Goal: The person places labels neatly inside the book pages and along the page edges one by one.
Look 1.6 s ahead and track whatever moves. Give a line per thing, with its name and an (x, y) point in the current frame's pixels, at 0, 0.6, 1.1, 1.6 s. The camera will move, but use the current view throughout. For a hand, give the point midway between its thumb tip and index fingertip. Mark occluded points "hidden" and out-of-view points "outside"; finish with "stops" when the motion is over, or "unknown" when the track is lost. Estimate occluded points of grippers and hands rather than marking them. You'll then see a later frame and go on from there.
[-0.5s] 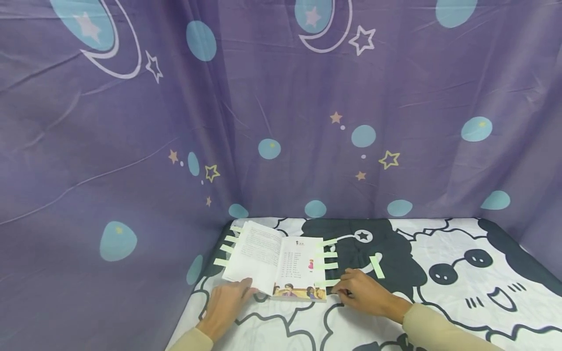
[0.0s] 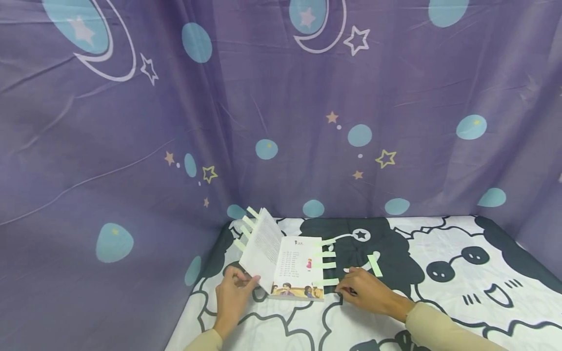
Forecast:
green children's book with label tabs: (283, 262) (293, 264) (295, 261) (298, 262)
left hand: (245, 277) (264, 272) (279, 276) (289, 282)
right hand: (331, 292) (338, 282) (344, 277) (351, 278)

